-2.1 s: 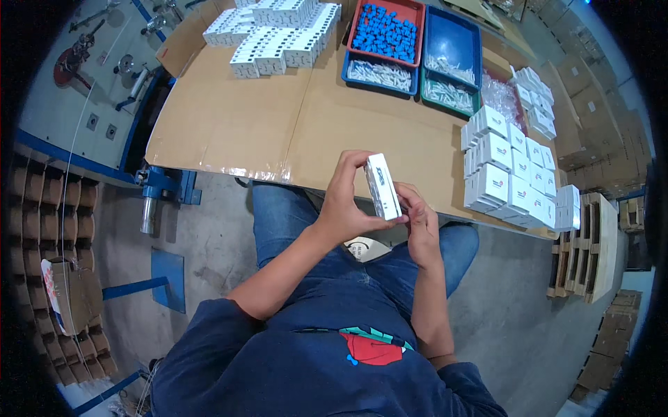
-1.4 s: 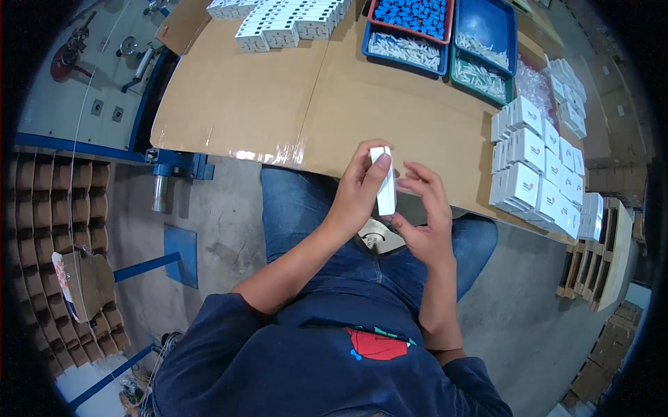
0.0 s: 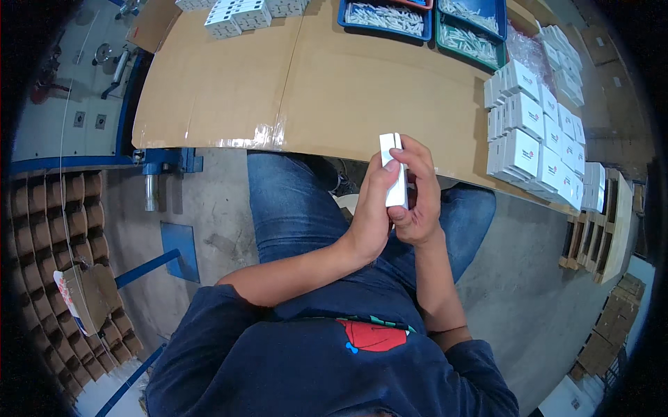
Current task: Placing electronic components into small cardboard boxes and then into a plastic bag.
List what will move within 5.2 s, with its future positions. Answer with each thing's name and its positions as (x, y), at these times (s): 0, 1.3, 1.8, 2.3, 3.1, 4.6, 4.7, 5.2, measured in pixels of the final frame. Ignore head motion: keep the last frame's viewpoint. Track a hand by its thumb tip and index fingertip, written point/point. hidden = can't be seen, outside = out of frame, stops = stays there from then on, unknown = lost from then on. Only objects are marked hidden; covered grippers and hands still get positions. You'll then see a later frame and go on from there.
white plastic box base: (391, 172) (387, 172) (386, 172) (369, 164) (391, 168) (383, 168) (380, 166) (377, 161)
white square box lid: (402, 171) (398, 169) (400, 169) (382, 159) (403, 163) (400, 168) (398, 164) (390, 157)
left hand: (383, 160)/(408, 161) (379, 162)/(401, 161) (377, 162)/(400, 162) (353, 134)/(392, 147) (400, 197)/(366, 113) (401, 162)/(386, 128) (399, 160)/(382, 129) (369, 134)/(393, 144)
right hand: (385, 215)/(395, 148) (394, 213)/(392, 151) (398, 212)/(393, 151) (386, 201)/(398, 141) (405, 189)/(411, 132) (408, 206)/(398, 148) (410, 200)/(395, 145) (379, 211)/(403, 138)

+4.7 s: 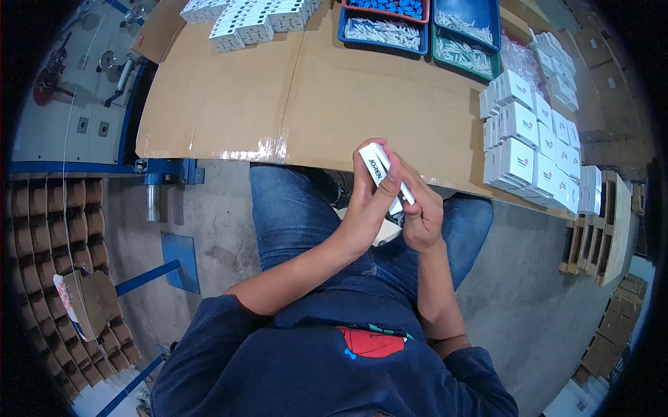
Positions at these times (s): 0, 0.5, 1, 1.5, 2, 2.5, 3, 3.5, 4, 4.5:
left hand: (397, 171)/(381, 142) (370, 147)/(392, 156) (372, 149)/(403, 164) (383, 159)/(410, 165) (381, 162)/(407, 167) (399, 203)/(386, 145) (384, 160)/(406, 167) (385, 167)/(409, 171) (384, 165)/(389, 143) (399, 184)/(386, 136)
right hand: (409, 209)/(394, 157) (379, 220)/(402, 151) (376, 217)/(395, 156) (391, 213)/(400, 156) (398, 212)/(399, 155) (398, 202)/(408, 139) (373, 215)/(399, 151) (394, 216)/(395, 160) (390, 213)/(404, 145) (381, 207)/(395, 145)

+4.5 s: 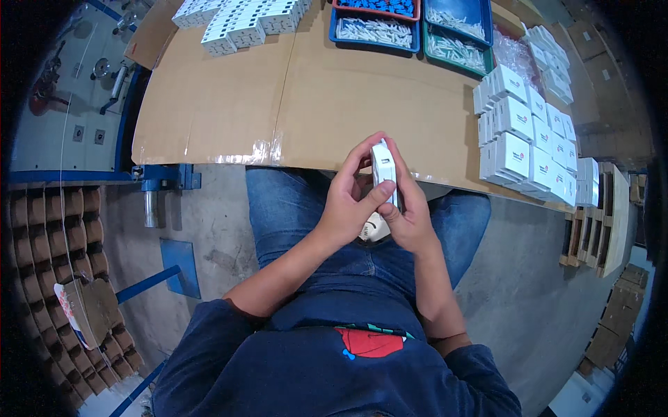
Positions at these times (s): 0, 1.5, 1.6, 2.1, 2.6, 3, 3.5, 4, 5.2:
white plastic box base: (383, 175) (363, 176) (367, 170) (372, 182) (374, 182) (372, 185) (364, 184) (389, 191) (366, 181)
white square box lid: (396, 175) (374, 169) (377, 163) (378, 177) (383, 177) (384, 181) (386, 180) (403, 188) (380, 180)
left hand: (394, 183)/(380, 135) (327, 140)/(384, 152) (326, 143)/(381, 149) (337, 147)/(393, 162) (350, 146)/(392, 157) (353, 151)/(391, 160) (353, 153)/(389, 155) (403, 238)/(376, 142) (377, 210)/(359, 146)
right hand: (377, 206)/(390, 144) (370, 210)/(380, 159) (368, 205)/(383, 155) (366, 215)/(380, 163) (364, 214)/(378, 148) (370, 212)/(383, 152) (377, 214)/(383, 148) (387, 192)/(387, 145) (377, 210)/(377, 157)

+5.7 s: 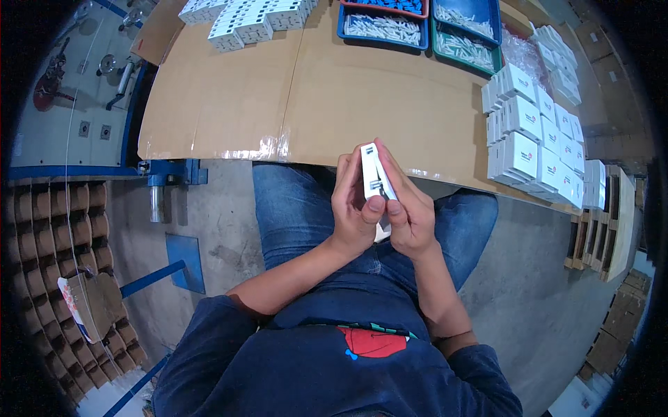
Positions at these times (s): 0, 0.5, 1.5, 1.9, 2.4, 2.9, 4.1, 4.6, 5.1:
white plastic box base: (373, 177) (372, 176) (378, 175) (387, 177) (371, 161) (370, 138) (375, 123) stops
white square box lid: (386, 175) (382, 171) (391, 180) (408, 169) (425, 154) (417, 136) (419, 133) stops
left hand: (383, 199)/(366, 145) (346, 134)/(390, 144) (369, 151)/(402, 153) (371, 153)/(407, 156) (375, 172)/(355, 133) (364, 161)/(350, 110) (378, 149)/(354, 103) (368, 142)/(340, 108) (369, 150)/(341, 114)
right hand: (386, 201)/(384, 153) (377, 210)/(387, 151) (369, 213)/(381, 144) (408, 205)/(406, 135) (428, 156)/(426, 139) (423, 139)/(424, 111) (422, 155)/(422, 135) (500, 114)/(497, 102) (535, 75)/(531, 74)

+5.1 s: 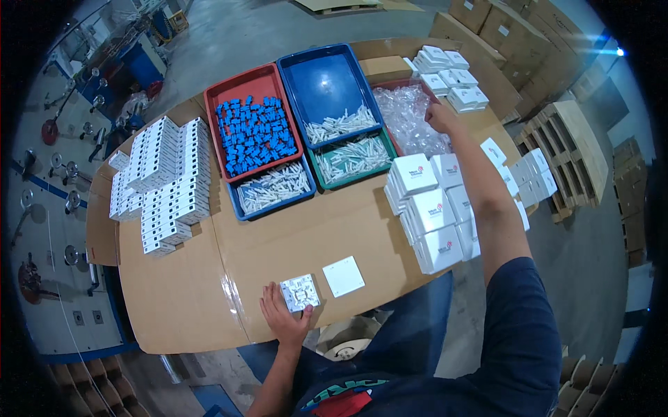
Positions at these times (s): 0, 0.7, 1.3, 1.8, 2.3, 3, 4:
small clear plastic bag: hidden (414, 101) (342, 275) (322, 311) (333, 315) stops
left hand: (312, 304)/(276, 285) (314, 308)/(276, 289) (327, 279)/(339, 261) (306, 300)/(322, 291) (332, 314)/(339, 313) (328, 313)/(333, 310) (322, 310)/(323, 307)
right hand: (431, 116)/(428, 117) (411, 98)/(407, 94) (347, 284)/(340, 280) (339, 315)/(334, 311) (340, 311)/(332, 307) (354, 307)/(352, 308) (356, 309)/(349, 310)

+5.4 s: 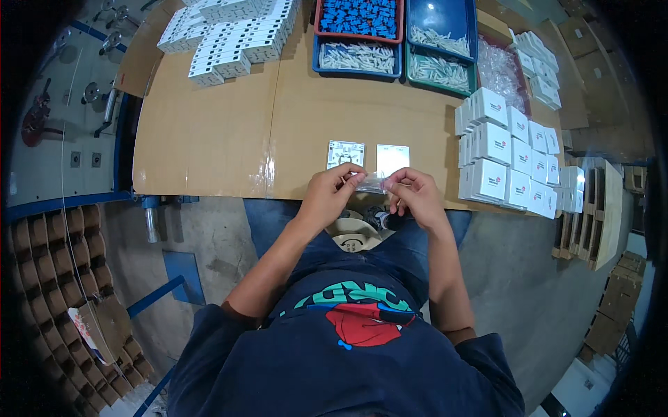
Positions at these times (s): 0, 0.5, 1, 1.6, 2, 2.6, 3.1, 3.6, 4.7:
small clear plastic bag: (373, 183) (372, 185) (373, 184) (372, 190) (373, 189) (370, 188) (370, 183) (364, 179) (360, 196)
left hand: (360, 179)/(361, 176) (374, 193)/(377, 169) (378, 193)/(379, 175) (376, 199)/(381, 189) (371, 192)/(379, 188) (373, 196)/(378, 177) (370, 196)/(373, 176) (365, 191)/(365, 173) (365, 206)/(364, 188)
right hand: (387, 185)/(387, 186) (387, 181)/(382, 181) (390, 185)/(383, 179) (386, 196)/(380, 186) (385, 197)/(379, 185) (389, 190)/(380, 181) (387, 194)/(381, 188) (432, 118)/(426, 110) (428, 66)/(430, 62)

